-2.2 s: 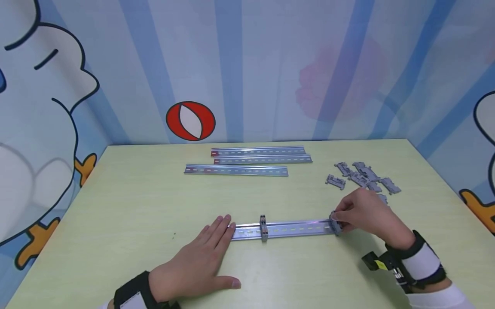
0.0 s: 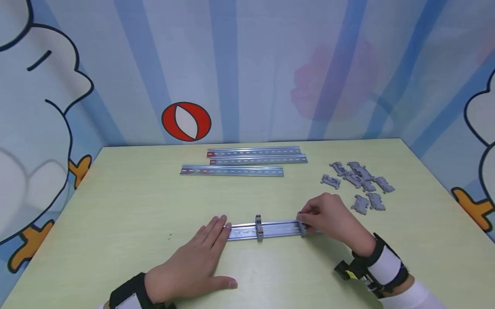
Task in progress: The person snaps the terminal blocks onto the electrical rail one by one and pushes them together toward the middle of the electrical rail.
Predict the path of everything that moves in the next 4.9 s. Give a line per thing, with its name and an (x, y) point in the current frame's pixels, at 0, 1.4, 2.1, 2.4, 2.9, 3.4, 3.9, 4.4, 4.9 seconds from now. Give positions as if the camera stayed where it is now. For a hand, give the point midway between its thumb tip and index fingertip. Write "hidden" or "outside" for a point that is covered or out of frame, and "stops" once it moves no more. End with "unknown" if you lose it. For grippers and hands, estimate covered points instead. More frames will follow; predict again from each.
gray terminal block: (302, 225) (284, 227) (273, 227) (270, 227) (266, 227) stops
right hand: (294, 214) (278, 216) (267, 217) (264, 216) (261, 215) (260, 215) (287, 204) (319, 210) (322, 216)

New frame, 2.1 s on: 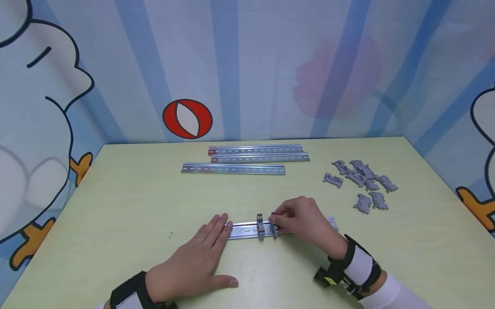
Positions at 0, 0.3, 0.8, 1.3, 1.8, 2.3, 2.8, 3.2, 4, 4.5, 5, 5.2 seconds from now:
slotted metal DIN rail: (273, 228) (273, 228) (273, 228) (273, 228) (273, 228) (273, 228) (273, 228) (273, 228) (270, 226) (258, 218) (198, 203) (182, 200)
joined pair of gray terminal blocks: (261, 226) (261, 226) (261, 226) (261, 226) (261, 226) (261, 226) (260, 226) (260, 225) (257, 226) (245, 215) (183, 200) (166, 196)
gray terminal block: (275, 226) (271, 226) (267, 226) (265, 226) (264, 226) (264, 226) (264, 226) (265, 226) (261, 226) (250, 215) (187, 200) (171, 196)
right hand: (268, 216) (265, 215) (262, 214) (261, 214) (289, 203) (321, 209) (324, 216) (324, 218) (322, 213) (309, 202) (253, 191) (237, 187)

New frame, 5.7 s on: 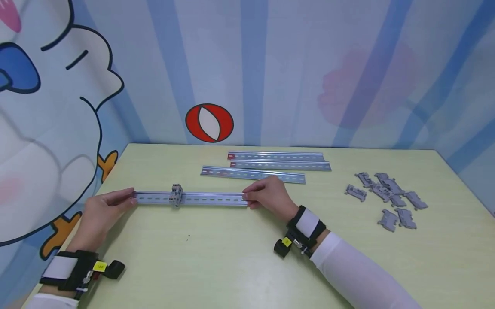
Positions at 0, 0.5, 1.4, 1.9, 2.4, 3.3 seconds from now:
left hand: (144, 191) (144, 192) (144, 190) (154, 166) (194, 159) (208, 168)
right hand: (243, 192) (242, 195) (243, 194) (269, 178) (300, 169) (298, 176)

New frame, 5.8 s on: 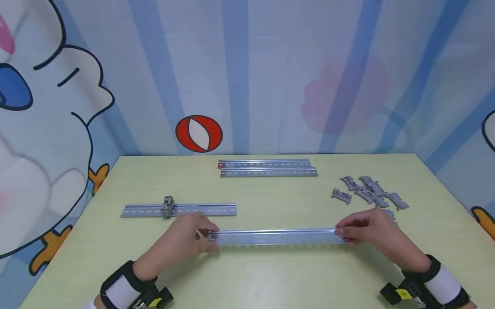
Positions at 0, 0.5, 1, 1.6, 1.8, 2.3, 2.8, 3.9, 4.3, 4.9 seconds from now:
gray terminal block: hidden (372, 220) (372, 220) (372, 220) (372, 220) (372, 220) (370, 219) (356, 240) (352, 252) (349, 256)

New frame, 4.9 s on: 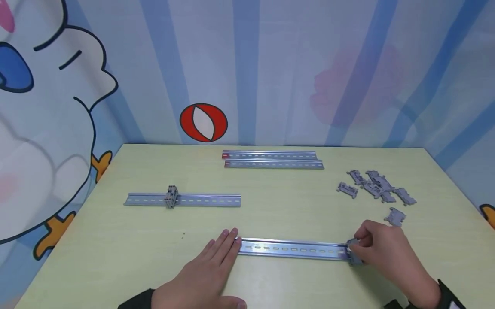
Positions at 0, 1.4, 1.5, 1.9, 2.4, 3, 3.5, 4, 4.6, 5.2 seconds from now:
gray terminal block: (354, 251) (353, 250) (352, 250) (351, 250) (351, 249) (351, 250) (347, 249) (331, 249) (316, 248) (292, 247)
right hand: (344, 238) (340, 235) (340, 234) (338, 235) (340, 233) (340, 235) (336, 234) (323, 234) (308, 234) (287, 234)

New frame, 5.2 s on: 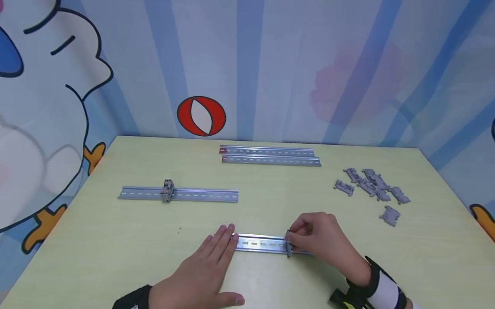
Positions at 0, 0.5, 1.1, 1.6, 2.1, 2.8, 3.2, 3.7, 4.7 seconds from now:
gray terminal block: (288, 244) (274, 243) (267, 242) stops
right hand: (284, 231) (269, 230) (263, 229) (273, 217) (317, 188) (388, 211) (386, 216) (380, 215) (380, 210)

